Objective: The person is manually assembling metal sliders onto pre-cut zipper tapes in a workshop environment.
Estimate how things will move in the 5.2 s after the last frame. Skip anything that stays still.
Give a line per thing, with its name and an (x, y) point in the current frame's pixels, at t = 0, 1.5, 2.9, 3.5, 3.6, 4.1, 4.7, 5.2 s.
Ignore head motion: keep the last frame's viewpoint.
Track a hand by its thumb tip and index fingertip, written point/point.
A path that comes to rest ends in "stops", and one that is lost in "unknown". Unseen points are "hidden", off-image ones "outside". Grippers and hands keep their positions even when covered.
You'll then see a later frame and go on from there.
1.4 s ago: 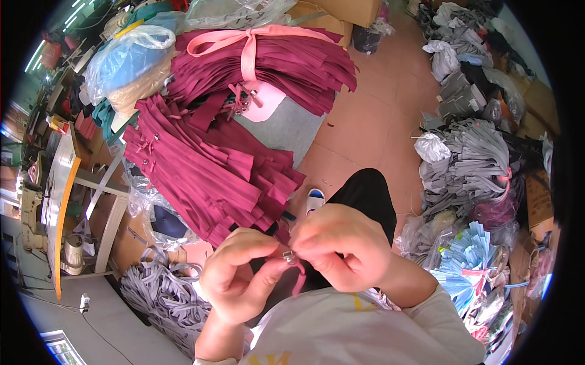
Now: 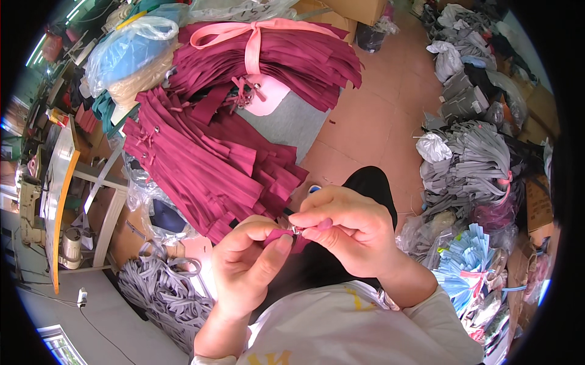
maroon zipper tape: (294, 241) (297, 240) (292, 243) (289, 244) (291, 247) (281, 256) (282, 245) (286, 238)
metal slider with pink pull cord: (295, 231) (290, 231) (294, 274) (268, 227) (261, 225) (250, 221) (260, 224) (271, 231)
left hand: (285, 246)/(283, 232) (275, 239)/(279, 227) (288, 276)/(287, 262) (268, 242)/(258, 223) (260, 237)/(249, 221) (251, 234)/(246, 222) (253, 234)/(244, 221) (265, 240)/(255, 228)
right hand: (306, 231)/(295, 220) (305, 229)/(289, 222) (302, 277)/(308, 251) (299, 243)/(306, 212) (302, 236)/(312, 209) (310, 234)/(321, 207) (298, 232)/(313, 194) (297, 239)/(309, 193)

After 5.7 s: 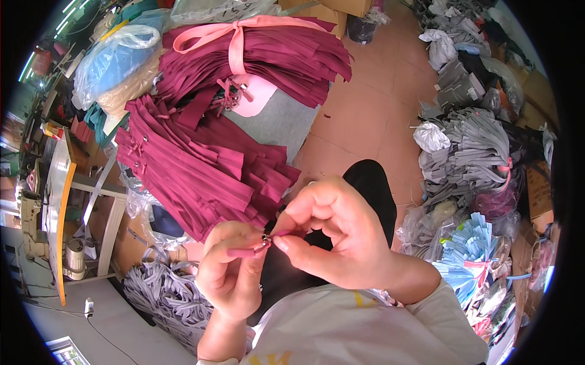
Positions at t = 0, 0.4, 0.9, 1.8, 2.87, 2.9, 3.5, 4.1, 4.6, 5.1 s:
maroon zipper tape: (279, 235) (280, 225) (277, 229) (273, 235) (277, 243) (278, 243) (275, 247) (280, 247) (276, 248) (275, 253)
metal slider with pink pull cord: (266, 241) (274, 260) (279, 268) (291, 285) (280, 271) (281, 271) (285, 277) (275, 271) (285, 279) (289, 295)
left hand: (264, 247)/(252, 245) (270, 261)/(265, 261) (274, 262)/(269, 268) (284, 273)/(275, 278) (284, 266)/(273, 261) (283, 266)/(273, 260) (284, 272)/(275, 275) (281, 268)/(269, 260) (282, 274)/(272, 273) (279, 298)/(255, 296)
right hand: (286, 247)/(291, 211) (295, 251)/(300, 253) (292, 255)/(307, 248) (299, 266)/(314, 253) (296, 272)/(313, 247) (296, 272)/(313, 245) (298, 268)/(305, 258) (293, 265)/(295, 251) (298, 278)/(299, 252) (304, 282)/(298, 285)

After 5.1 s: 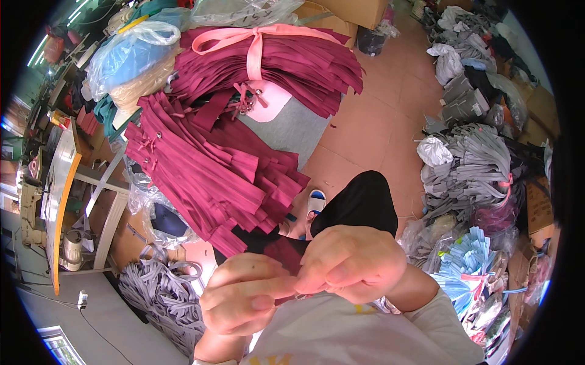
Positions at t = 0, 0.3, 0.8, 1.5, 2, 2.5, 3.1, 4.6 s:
maroon zipper tape: (288, 254) (288, 252) (292, 253) (289, 250) (286, 252) (292, 231) (297, 251) (297, 237)
metal slider with pink pull cord: (300, 294) (300, 266) (297, 241) (290, 239) (288, 246) (293, 256) (289, 269) (306, 236)
left hand: (288, 298)/(268, 294) (287, 272)/(273, 258) (281, 260)/(274, 247) (280, 259)/(274, 249) (278, 261)/(254, 238) (275, 256)/(254, 236) (277, 267)/(248, 254) (286, 249)/(289, 233)
right hand: (314, 282)/(310, 284) (314, 263)/(315, 238) (311, 240)/(316, 207) (305, 236)/(304, 211) (302, 239)/(296, 231) (305, 253)/(306, 249) (306, 281)/(327, 279) (323, 231)/(341, 220)

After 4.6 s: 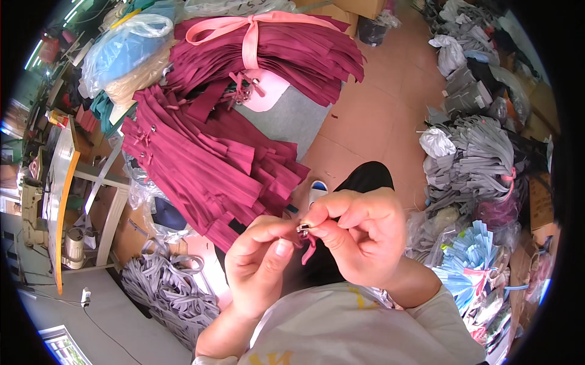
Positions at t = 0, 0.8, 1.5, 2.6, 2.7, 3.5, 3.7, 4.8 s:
maroon zipper tape: (294, 232) (286, 235) (280, 229) (290, 234) (290, 232) (294, 227) (293, 231) (284, 240)
metal slider with pink pull cord: (303, 231) (300, 237) (296, 238) (286, 272) (286, 270) (291, 276) (292, 285) (292, 286)
left hand: (283, 244)/(286, 227) (279, 243)/(275, 237) (279, 242)/(275, 241) (285, 271)/(275, 265) (281, 260)/(273, 256) (297, 281)/(283, 266) (299, 290)/(285, 275) (299, 292)/(283, 284)
right hand: (322, 226)/(341, 214) (317, 232)/(336, 221) (312, 232)/(327, 226) (313, 273)/(336, 281) (314, 270)/(336, 277) (321, 289)/(326, 292) (320, 289)/(320, 292) (310, 279)/(307, 272)

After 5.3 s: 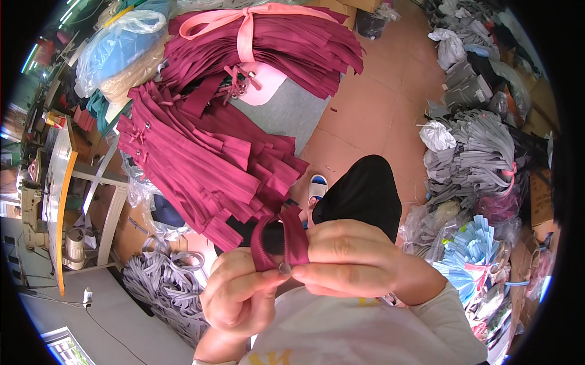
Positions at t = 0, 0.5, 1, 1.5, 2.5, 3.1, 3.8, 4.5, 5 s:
maroon zipper tape: (280, 235) (279, 229) (279, 230) (284, 234) (287, 228) (293, 239) (282, 232) (260, 219) (269, 208)
metal slider with pink pull cord: (284, 269) (280, 248) (281, 252) (286, 259) (284, 245) (276, 238) (274, 240) (281, 248) (286, 234)
left hand: (287, 271)/(277, 272) (268, 260)/(266, 251) (280, 265)/(268, 255) (287, 265)/(281, 268) (287, 262)/(274, 253) (262, 245)/(265, 241) (265, 214)/(267, 219) (232, 190)/(232, 193) (243, 179)/(243, 212)
right hand: (305, 270)/(305, 264) (300, 250)/(296, 242) (300, 257)/(297, 243) (300, 269)/(306, 262) (298, 263)/(301, 247) (284, 265)/(276, 227) (280, 241)/(278, 238) (283, 247)/(290, 241) (288, 235)/(296, 234)

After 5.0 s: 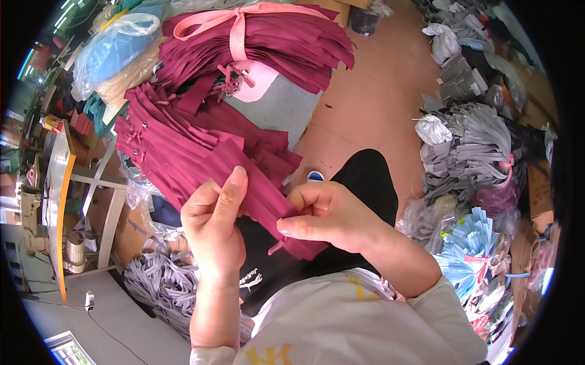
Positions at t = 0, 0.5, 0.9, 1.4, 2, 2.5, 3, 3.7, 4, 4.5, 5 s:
maroon zipper tape: (262, 201) (257, 208) (250, 207) (247, 209) (241, 202) (148, 165) (169, 169) (177, 165) (177, 165) hidden hidden
metal slider with pink pull cord: (282, 228) (266, 233) (271, 229) (267, 232) (271, 225) (139, 130) (129, 155) stops
maroon zipper tape: hidden hidden hidden hidden hidden hidden hidden (272, 61) (254, 56) (216, 251) (183, 262)
left hand: (236, 174)/(237, 205) (222, 175)/(230, 193) (219, 177)/(228, 211) (211, 201)/(226, 216) (252, 235)/(248, 210) (119, 125)/(129, 131) (118, 130)/(114, 119) (140, 153)/(128, 132) (173, 225)/(178, 216) (180, 187)/(190, 149) (171, 258)/(172, 238)
right hand: (282, 228)/(290, 227) (288, 224)/(274, 232) (286, 226)/(283, 237) (282, 242)/(292, 245) (281, 235)/(276, 232) (239, 213)/(264, 227) (237, 199)/(227, 179) (290, 72)/(293, 66) (284, 69)/(291, 68) (291, 305)/(285, 298) (250, 71)/(254, 65)

